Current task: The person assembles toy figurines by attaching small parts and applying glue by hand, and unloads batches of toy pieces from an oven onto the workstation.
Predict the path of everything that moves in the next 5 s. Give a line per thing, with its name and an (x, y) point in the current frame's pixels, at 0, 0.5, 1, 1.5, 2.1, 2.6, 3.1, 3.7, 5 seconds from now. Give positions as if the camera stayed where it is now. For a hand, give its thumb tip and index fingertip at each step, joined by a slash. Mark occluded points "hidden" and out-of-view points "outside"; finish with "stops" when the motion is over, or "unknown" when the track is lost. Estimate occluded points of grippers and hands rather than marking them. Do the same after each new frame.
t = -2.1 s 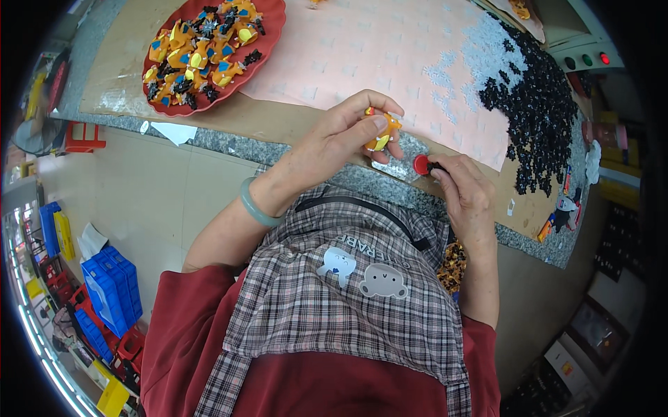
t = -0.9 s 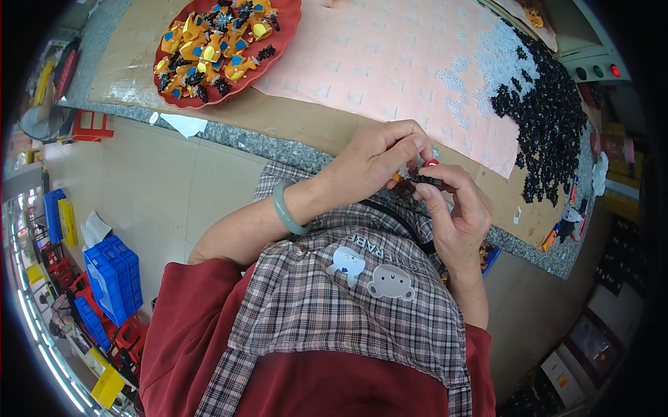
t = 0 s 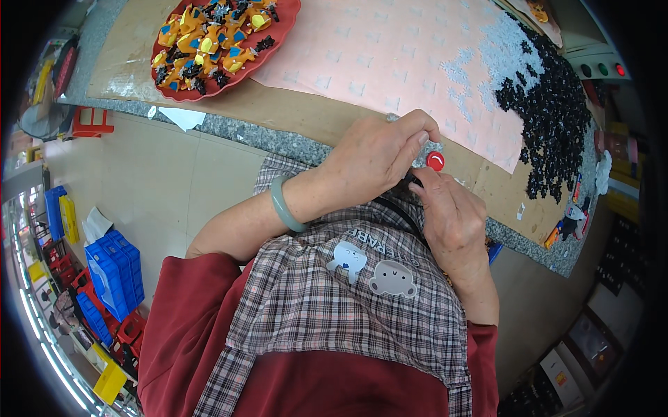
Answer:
orange dragon figurine: (398, 167) (399, 161) (400, 154) (400, 136) (399, 129) (202, 10) hidden hidden hidden
orange dragon figurine: hidden hidden hidden outside outside outside outside hidden (407, 125)
small black plastic part: hidden hidden hidden hidden hidden hidden (508, 128) (501, 137) (466, 170)
left hand: (425, 136)/(431, 135) (424, 135)/(433, 132) (427, 123)/(432, 118) (433, 134)/(422, 144) (430, 125)/(419, 140) (221, 0)/outside outside (348, 3)/outside (409, 107)/(422, 109)
right hand: (416, 189)/(422, 171) (412, 187)/(415, 168) (420, 179)/(425, 164) (410, 179)/(417, 165) (408, 170)/(421, 157) (501, 109)/(509, 96) (514, 133)/(518, 125) (509, 146)/(513, 139) (460, 173)/(458, 158)

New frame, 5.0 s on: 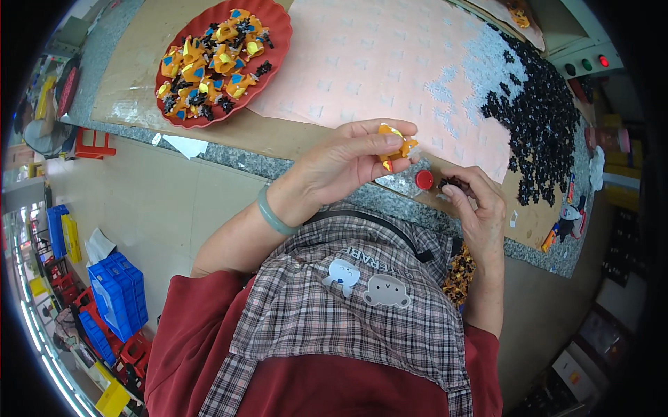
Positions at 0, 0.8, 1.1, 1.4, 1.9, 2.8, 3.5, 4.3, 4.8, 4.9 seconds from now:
orange dragon figurine: (395, 146) (385, 154) (388, 156) (384, 161) (388, 183) (389, 161) (367, 129) hidden hidden hidden
small black plastic part: (454, 185) (434, 183) (440, 183) (454, 178) (424, 190) (405, 196) hidden hidden hidden hidden
left hand: (395, 130)/(407, 130) (384, 139)/(400, 135) (386, 147)/(406, 138) (392, 148)/(411, 148) (411, 146)/(404, 168) (416, 158)/(404, 171) (383, 134)/(372, 132) unknown
right hand: (448, 187)/(446, 173) (440, 185)/(435, 176) (443, 185)/(439, 176) (452, 181)/(449, 173) (417, 193)/(419, 182) (408, 199)/(406, 184) (408, 191)/(406, 163) unknown

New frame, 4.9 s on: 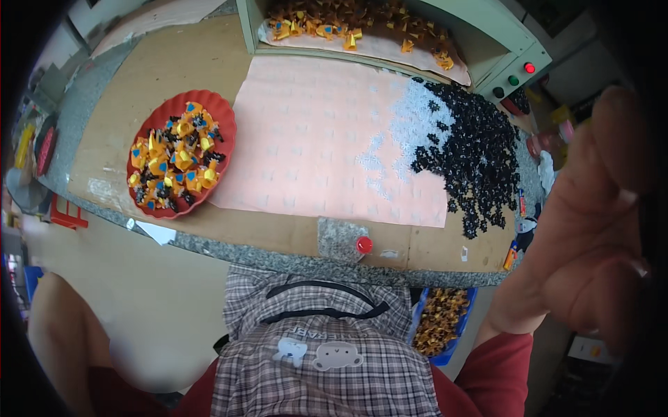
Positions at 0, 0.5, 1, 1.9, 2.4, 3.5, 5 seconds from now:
heap of orange dragon figurines: (318, 23) (318, 23) (344, 20) (340, 39) (331, 57) (321, 97) (332, 108)
right hand: (542, 100)/outside (456, 81)/(462, 70) (421, 51)/(436, 50) (363, 15)/(371, 17) (357, 33)/(362, 34) (356, 86)/(362, 77) (405, 206)/(404, 195)

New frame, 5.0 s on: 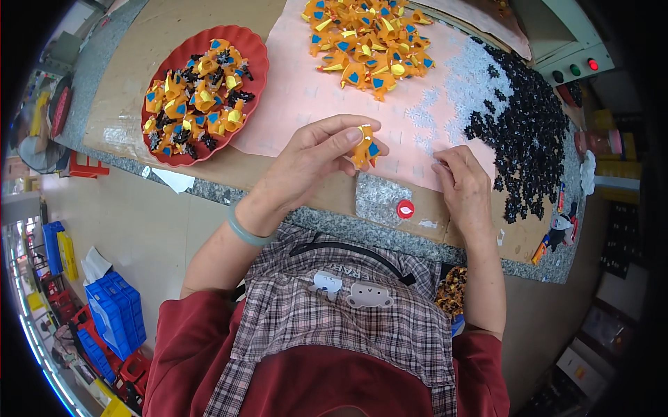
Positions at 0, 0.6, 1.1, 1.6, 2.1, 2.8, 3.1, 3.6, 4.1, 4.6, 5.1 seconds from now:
orange dragon figurine: (363, 148) (370, 155) (370, 168) (386, 187) (388, 214) (384, 195) (392, 197) (390, 201) (391, 198) (378, 194) (310, 117)
tiny pale star-shaped part: hidden hidden (441, 158) (443, 175) (418, 208) (417, 196) (420, 194) (412, 192) (408, 191) (391, 192) hidden
left hand: (356, 131)/(378, 128) (355, 143)/(384, 137) (353, 156)/(375, 153) (384, 184)/(401, 165) (410, 206)/(419, 215) (407, 201)/(411, 193) (400, 194)/(411, 184) (398, 199)/(410, 190) (399, 196)/(405, 185) (382, 199)/(392, 183) (309, 132)/(317, 107)
right hand: (442, 167)/(442, 155) (442, 164)/(440, 156) (448, 161)/(446, 152) (448, 178)/(438, 167) (421, 203)/(415, 194) (422, 199)/(419, 188) (425, 198)/(426, 189) (415, 200)/(419, 191) (414, 199)/(415, 192) (403, 209)/(402, 198) (442, 159)/(440, 149)

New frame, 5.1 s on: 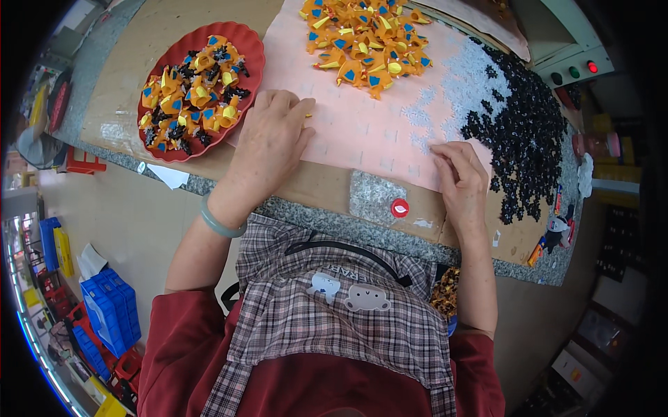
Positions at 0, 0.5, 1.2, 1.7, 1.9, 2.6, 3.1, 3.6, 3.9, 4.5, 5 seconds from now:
orange dragon figurine: (308, 114) hidden hidden (294, 126) stops
orange dragon figurine: hidden hidden (393, 95) (380, 135) (392, 158) (400, 190) (394, 192) (393, 193) (391, 194) (396, 195) (392, 200)
tiny pale star-shaped part: hidden hidden hidden (438, 165) (440, 171) (417, 185) (412, 184) (414, 179) (409, 183) (418, 180) (423, 183)
left hand: (307, 129)/(315, 104) (373, 93)/(388, 73) (402, 100)/(402, 92) (396, 145)/(406, 133) (396, 166)/(415, 144) (406, 192)/(423, 179) (403, 189)/(417, 180) (403, 187)/(408, 185) (401, 185)/(402, 188) (405, 185)/(416, 189) (406, 182)/(415, 190)
right hand: (440, 159)/(438, 149) (433, 169)/(438, 164) (438, 162)/(434, 154) (443, 166)/(434, 159) (445, 172)/(436, 163) (423, 192)/(424, 182) (420, 193)/(416, 185) (418, 189)/(418, 178) (417, 187)/(415, 181) (422, 183)/(422, 171) (424, 184)/(422, 172)

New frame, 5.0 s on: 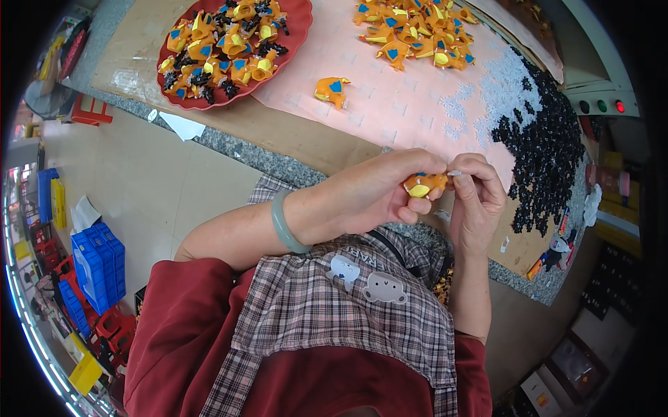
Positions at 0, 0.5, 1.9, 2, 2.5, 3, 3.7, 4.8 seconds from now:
orange dragon figurine: (425, 183) (429, 176) (424, 171) (422, 169) (380, 101) hidden hidden (363, 71)
left hand: (442, 167)/(449, 178) (445, 170)/(447, 182) (432, 175)/(440, 159) (429, 176)/(439, 160) (363, 111)/(383, 91) (379, 67)/(411, 54) (391, 55)/(414, 47) (398, 136)/(423, 124)
right hand: (455, 174)/(455, 162) (451, 182)/(453, 168) (441, 184)/(446, 177) (440, 186)/(445, 179) (463, 157)/(463, 143) (467, 152)/(467, 143) (459, 148)/(459, 136) (460, 148)/(463, 138)

